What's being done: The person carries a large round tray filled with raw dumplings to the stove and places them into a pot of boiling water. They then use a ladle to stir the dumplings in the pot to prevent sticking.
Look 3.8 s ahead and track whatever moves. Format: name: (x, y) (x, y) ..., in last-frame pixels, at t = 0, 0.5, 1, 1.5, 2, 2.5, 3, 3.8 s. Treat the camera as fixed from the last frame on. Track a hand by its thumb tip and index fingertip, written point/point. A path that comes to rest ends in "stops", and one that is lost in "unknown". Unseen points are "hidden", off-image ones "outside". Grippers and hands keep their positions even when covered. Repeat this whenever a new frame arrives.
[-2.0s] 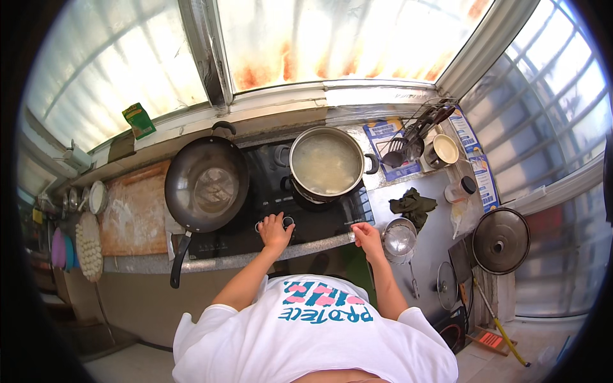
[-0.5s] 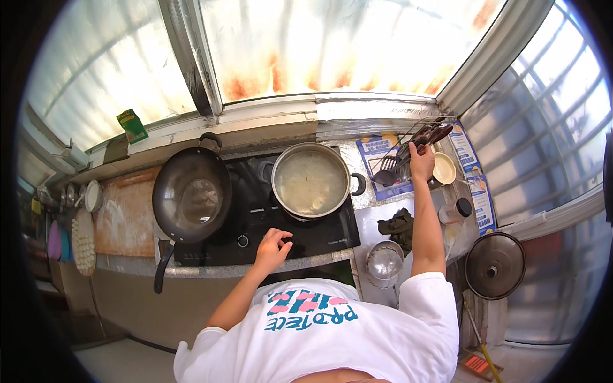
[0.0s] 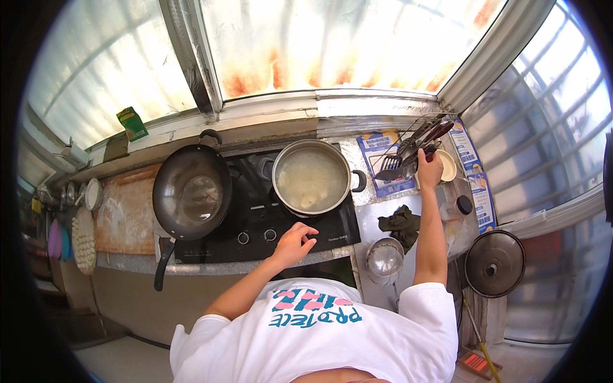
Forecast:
metal spatula with black grip: (414, 157) (400, 205) (360, 218) (351, 208) (359, 183) (354, 189) (341, 210) (343, 186)
left hand: (314, 242)/(316, 235) (372, 239)/(384, 236) (367, 240)/(367, 246) (355, 244)/(358, 246) (289, 223)/(295, 218) (271, 208)/(275, 201) (271, 203)/(275, 197) (268, 196)/(261, 177)
right hand: (421, 150)/(426, 156) (408, 230)/(419, 227) (375, 258)/(384, 247) (364, 252)/(367, 224) (383, 209)/(376, 190) (366, 200)/(369, 199) (362, 222)/(362, 220) (368, 207)/(360, 194)

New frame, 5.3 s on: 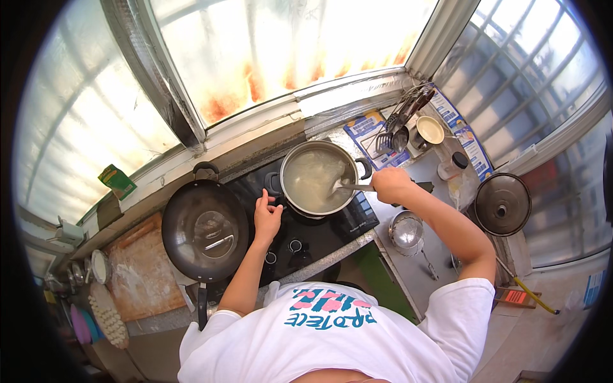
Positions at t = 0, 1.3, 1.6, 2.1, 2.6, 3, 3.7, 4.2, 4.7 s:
metal spatula with black grip: (364, 188) (365, 162) (363, 170) (366, 186) (351, 189) (351, 187) (363, 178) (363, 190) (353, 205)
right hand: (382, 192)/(380, 190) (383, 168)/(384, 165) (377, 176)/(377, 173) (385, 186)/(383, 185) (369, 194)/(368, 192) (376, 200)/(366, 189) (388, 215)/(378, 196) (382, 230)/(374, 214) (374, 243)/(370, 224)

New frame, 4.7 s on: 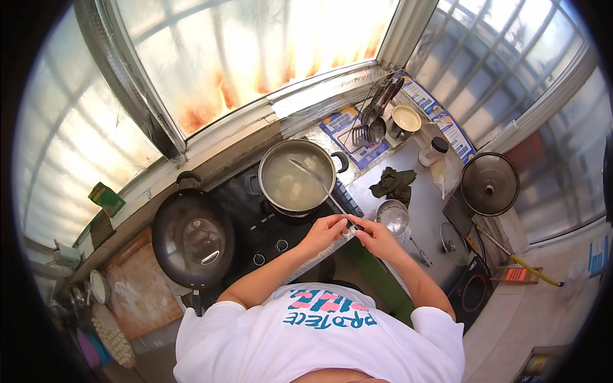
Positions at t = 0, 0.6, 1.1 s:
metal spatula with black grip: (331, 198) (354, 186) (402, 144)
left hand: (345, 221)/(350, 221) (364, 191)/(369, 197) (390, 195)/(395, 193)
right hand: (356, 234)/(350, 215) (379, 220)/(380, 202) (423, 151)/(422, 150)

